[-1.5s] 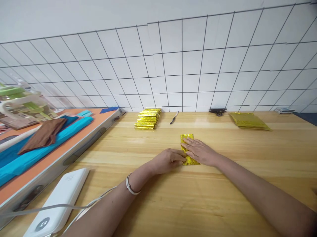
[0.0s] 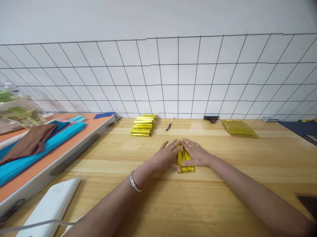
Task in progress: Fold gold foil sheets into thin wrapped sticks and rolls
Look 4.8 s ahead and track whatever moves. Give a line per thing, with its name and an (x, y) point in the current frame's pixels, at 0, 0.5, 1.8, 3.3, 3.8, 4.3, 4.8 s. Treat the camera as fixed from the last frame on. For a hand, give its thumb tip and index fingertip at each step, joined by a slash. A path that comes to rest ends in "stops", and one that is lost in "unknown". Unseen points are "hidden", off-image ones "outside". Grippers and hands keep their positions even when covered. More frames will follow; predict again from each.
left hand: (180, 171)/(183, 146) (179, 172)/(181, 151) (178, 171)/(180, 170) (177, 164)/(177, 167) stops
right hand: (184, 165)/(182, 142) (191, 158)/(185, 146) (194, 168)/(190, 166) (190, 163)/(193, 167) stops

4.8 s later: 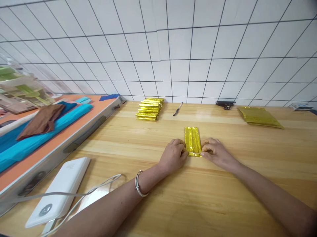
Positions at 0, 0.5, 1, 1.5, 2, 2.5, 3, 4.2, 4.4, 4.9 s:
left hand: (187, 152)/(185, 155) (186, 152)/(185, 155) (186, 152)/(184, 154) (190, 157)/(192, 157) (192, 166)/(193, 164) (191, 167)/(196, 161) (191, 167)/(196, 162) (190, 175)/(197, 162) stops
right hand: (201, 153)/(204, 155) (200, 154)/(202, 155) (200, 154)/(202, 155) (199, 155)/(204, 156) (202, 157)/(203, 156) (203, 155)/(205, 156) (203, 154)/(205, 153) (204, 171)/(198, 156) (206, 168)/(199, 156) (207, 168)/(200, 156)

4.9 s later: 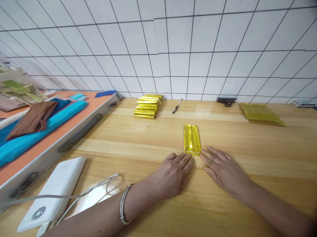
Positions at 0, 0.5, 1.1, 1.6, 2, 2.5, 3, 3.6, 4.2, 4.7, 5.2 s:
folded gold foil sheet: (192, 140) (192, 140) (192, 140) (192, 140) (192, 141) (204, 150) (201, 156) (195, 163) (195, 165) (197, 165) (196, 167)
left hand: (191, 174)/(196, 162) (187, 170)/(193, 161) (186, 165)/(193, 156) (186, 166)/(192, 158) (188, 172)/(193, 160) (189, 159)/(189, 154) (190, 167)/(191, 150) (183, 151)/(189, 143) (184, 154)/(188, 142) (185, 165)/(189, 153) (185, 168)/(189, 153)
right hand: (208, 168)/(200, 155) (208, 167)/(201, 155) (207, 168)/(200, 155) (207, 168)/(200, 156) (212, 166)/(202, 156) (199, 185)/(192, 168) (214, 159)/(208, 149) (206, 185)/(201, 182) (199, 147)/(190, 145) (200, 149)/(190, 145) (196, 155)/(185, 149)

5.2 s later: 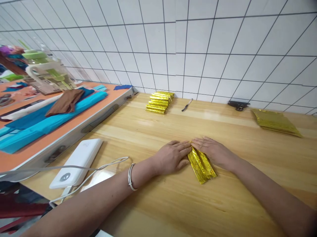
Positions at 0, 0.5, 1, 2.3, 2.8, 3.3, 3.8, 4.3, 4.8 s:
folded gold foil sheet: (200, 163) (197, 151) stops
left hand: (190, 162)/(195, 149) (193, 143)/(194, 141) (194, 169)/(196, 137) (193, 169)/(197, 138) (192, 170)/(197, 138) (190, 168)/(196, 138) (197, 160)/(196, 138) (195, 156)/(194, 138) unknown
right hand: (201, 152)/(191, 145) (201, 143)/(193, 136) (204, 162)/(197, 136) (201, 161)/(195, 135) (204, 165)/(195, 136) (204, 166)/(196, 136) unknown

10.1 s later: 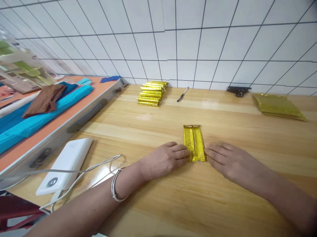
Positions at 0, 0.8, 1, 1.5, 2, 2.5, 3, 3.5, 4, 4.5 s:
left hand: (184, 164)/(191, 161) (187, 165)/(191, 160) (189, 167)/(192, 161) (189, 163)/(193, 160) (188, 160)/(191, 159) (186, 159)/(189, 160) (188, 156)/(189, 157) (187, 155)/(188, 157) (187, 153)/(184, 155) (187, 152)/(183, 153)
right hand: (217, 161)/(203, 158) (210, 157)/(203, 156) (209, 158)/(205, 157) (209, 156)/(205, 156) (207, 159)/(200, 156) (206, 161)/(195, 159) (201, 159)/(197, 158) (202, 158)/(200, 160) (203, 156)/(204, 160) (202, 154)/(205, 159)

